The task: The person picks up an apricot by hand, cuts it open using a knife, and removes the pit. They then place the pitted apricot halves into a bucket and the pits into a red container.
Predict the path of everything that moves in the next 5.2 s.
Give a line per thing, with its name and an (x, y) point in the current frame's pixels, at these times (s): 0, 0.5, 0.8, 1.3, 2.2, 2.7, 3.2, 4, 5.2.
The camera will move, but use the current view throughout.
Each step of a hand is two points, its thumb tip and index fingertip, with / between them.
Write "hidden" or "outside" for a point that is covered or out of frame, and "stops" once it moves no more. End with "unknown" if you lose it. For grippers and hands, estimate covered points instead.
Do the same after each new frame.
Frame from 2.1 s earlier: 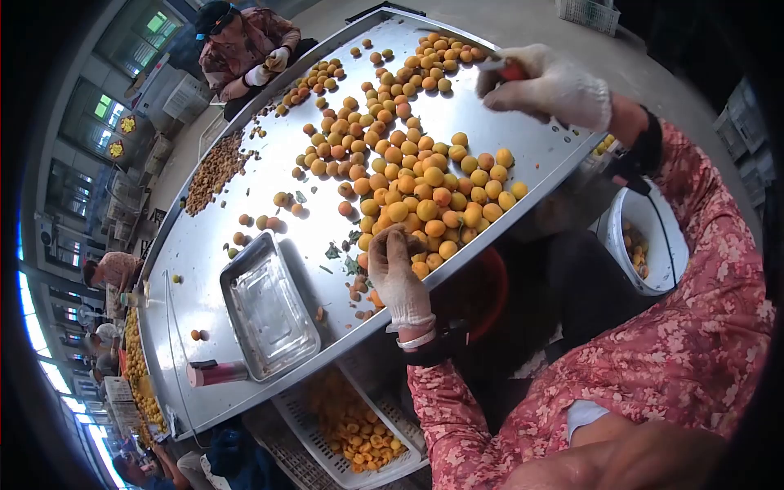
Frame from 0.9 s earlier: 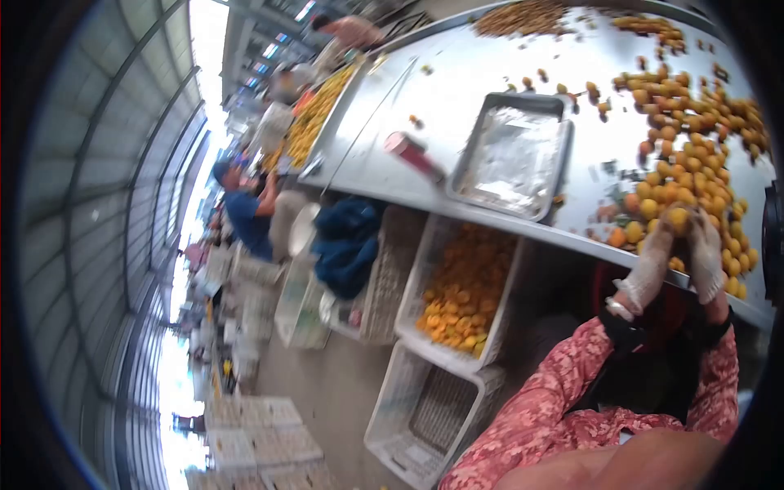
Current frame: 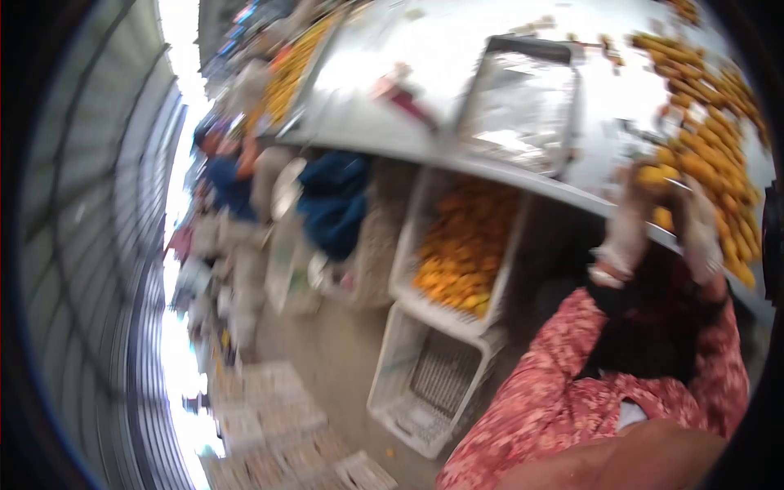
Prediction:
red-handled curved knife: (677, 184) (704, 207) (699, 210) (696, 210) (699, 208) (691, 214) (691, 212) (689, 204) (687, 207)
yellow apricot: (653, 179) (686, 192) (695, 194) (699, 201) (691, 194) (689, 191) (694, 187) (687, 181) (686, 180)
left hand: (650, 186)/(651, 165) (694, 196)/(682, 177) (700, 195)/(692, 181) (701, 197)/(693, 191) (705, 205)/(687, 178) (681, 184)/(687, 177) (690, 180)/(689, 167) (680, 171)/(688, 167) (677, 173)/(694, 175)
right hand: (679, 188)/(669, 182) (703, 216)/(702, 214) (694, 222)/(701, 220) (691, 220)/(697, 220) (698, 227)/(694, 221) (688, 228)/(693, 229) (687, 221)/(692, 214) (685, 220)/(692, 222) (682, 217)/(690, 219)

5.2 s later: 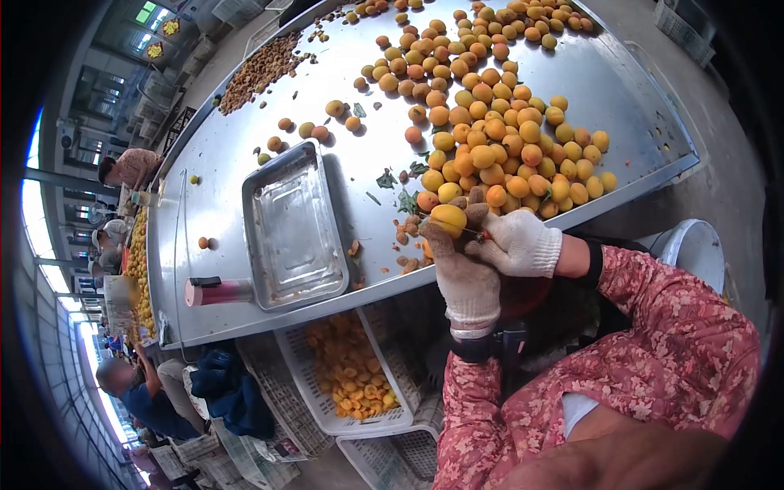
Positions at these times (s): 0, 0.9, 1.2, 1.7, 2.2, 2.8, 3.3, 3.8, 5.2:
yellow apricot: (447, 220) (445, 226) (442, 233) (458, 228) (475, 222) (472, 222) (462, 229) (465, 228) (460, 233)
left hand: (425, 232)/(458, 198) (449, 224)/(438, 205) (450, 227)/(443, 213) (465, 230)/(450, 206) (481, 222)/(467, 200) (481, 226)/(468, 201) (463, 228)/(457, 209) (468, 226)/(458, 208) (476, 239)/(459, 216)
right hand: (472, 251)/(488, 237) (472, 246)/(463, 223) (472, 253)/(464, 246) (485, 246)/(469, 202) (494, 245)/(478, 203) (490, 246)/(482, 207) (479, 256)/(468, 211) (481, 255)/(462, 221) (478, 254)/(465, 219)

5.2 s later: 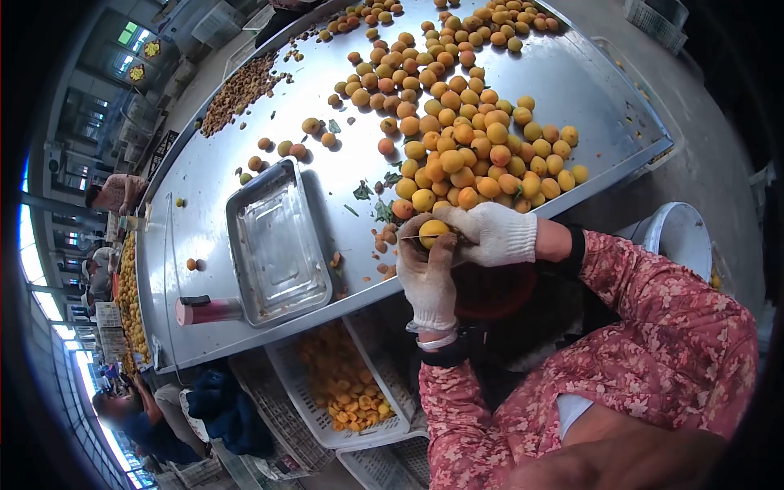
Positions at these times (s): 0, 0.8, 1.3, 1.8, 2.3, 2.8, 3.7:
red-handled curved knife: (443, 235) (446, 233) (465, 195) (455, 194) (508, 132) (524, 149) (491, 138)
yellow apricot: (432, 233) (431, 227) (433, 217) (432, 223) (452, 237) (462, 242) (477, 239)
left hand: (448, 237)/(431, 217) (444, 231)/(428, 209) (436, 233)/(425, 211) (436, 232)/(416, 214) (470, 238)/(443, 214) (483, 241)/(459, 220) (498, 242)/(475, 218)
right hand: (453, 252)/(437, 220) (460, 240)/(441, 210) (453, 215)/(441, 202) (435, 212)/(433, 207) (477, 142)/(461, 131) (482, 165)/(475, 136) (469, 140)/(469, 140)

